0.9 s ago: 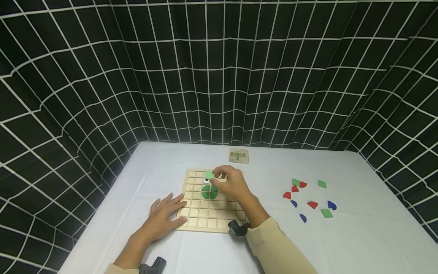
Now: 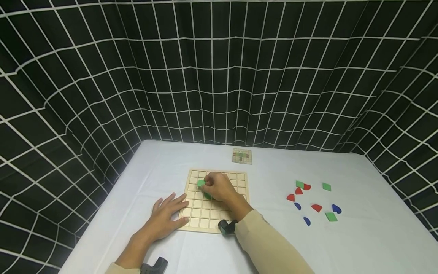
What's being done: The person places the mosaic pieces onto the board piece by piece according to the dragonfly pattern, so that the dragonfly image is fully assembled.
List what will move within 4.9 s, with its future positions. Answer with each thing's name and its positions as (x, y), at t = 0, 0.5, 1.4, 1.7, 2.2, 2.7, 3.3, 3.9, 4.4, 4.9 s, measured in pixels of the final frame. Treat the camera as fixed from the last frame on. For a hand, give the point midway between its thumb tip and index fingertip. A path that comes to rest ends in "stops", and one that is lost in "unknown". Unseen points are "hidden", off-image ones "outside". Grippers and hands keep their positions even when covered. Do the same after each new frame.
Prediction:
right hand: (207, 184) (207, 188) (215, 170) (233, 164) (280, 166) (307, 163) (307, 176) (306, 186) stops

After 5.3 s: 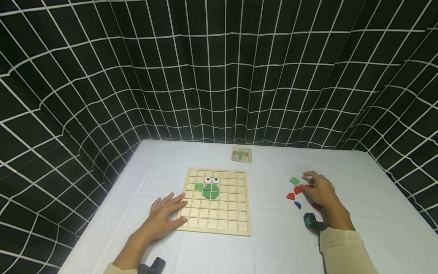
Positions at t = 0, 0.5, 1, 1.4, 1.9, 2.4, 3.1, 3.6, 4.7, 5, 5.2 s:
green square tile: (294, 181) (294, 181) (293, 182) (295, 182) (283, 178) (246, 178) (207, 182) (198, 189) (196, 194) stops
right hand: (306, 181) (301, 183) (301, 184) (303, 183) (291, 181) (254, 180) (214, 184) (205, 192) (203, 191) (210, 183) (222, 180)

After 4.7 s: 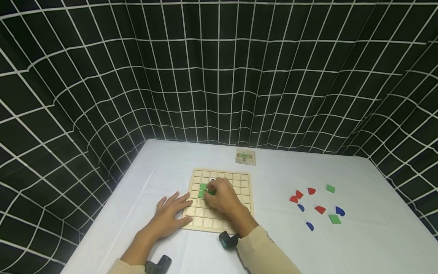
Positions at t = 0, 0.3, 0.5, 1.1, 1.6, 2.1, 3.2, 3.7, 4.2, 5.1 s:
red quarter-circle tile: (294, 199) (294, 199) (294, 199) (294, 199) (294, 199) (294, 199) (293, 198) (293, 198) (288, 189) (241, 174)
right hand: (209, 192) (217, 183) (230, 180) (272, 176) (295, 181) (299, 194) (299, 200) (300, 201) (295, 191) (246, 176)

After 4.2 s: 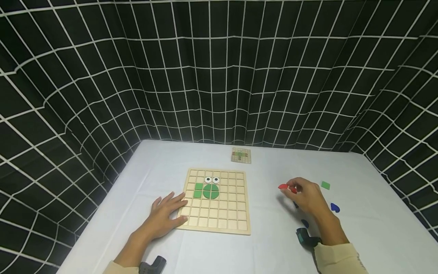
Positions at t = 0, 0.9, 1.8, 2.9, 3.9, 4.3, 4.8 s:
red quarter-circle tile: (283, 186) (234, 173) (193, 176) hidden (190, 186) stops
right hand: (289, 189) (240, 175) (198, 177) (194, 183) (250, 155) (286, 159) (303, 177)

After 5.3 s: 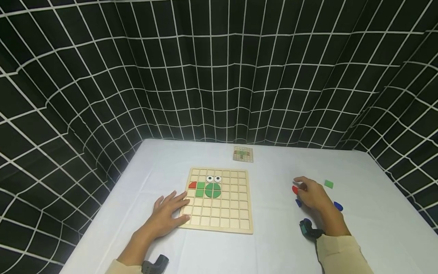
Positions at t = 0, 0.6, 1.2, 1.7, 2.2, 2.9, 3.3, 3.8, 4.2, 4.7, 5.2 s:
red quarter-circle tile: (295, 190) (292, 191) (291, 190) (284, 180) (253, 175) (209, 177) (195, 184) (190, 189) (189, 192) stops
right hand: (302, 187) (296, 193) (298, 193) (290, 182) (261, 177) (216, 178) (201, 185) (197, 191) (196, 194) (195, 188) (196, 185)

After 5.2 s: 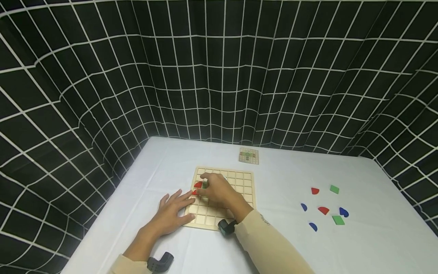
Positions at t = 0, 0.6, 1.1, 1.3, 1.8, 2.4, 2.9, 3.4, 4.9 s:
green square tile: (338, 220) (338, 220) (338, 220) (338, 220) (338, 220) (338, 220) (339, 218) (338, 216) (295, 181)
right hand: (202, 184) (237, 162) (286, 157) (306, 158) (342, 179) (344, 215) (343, 220) (346, 218) (302, 179)

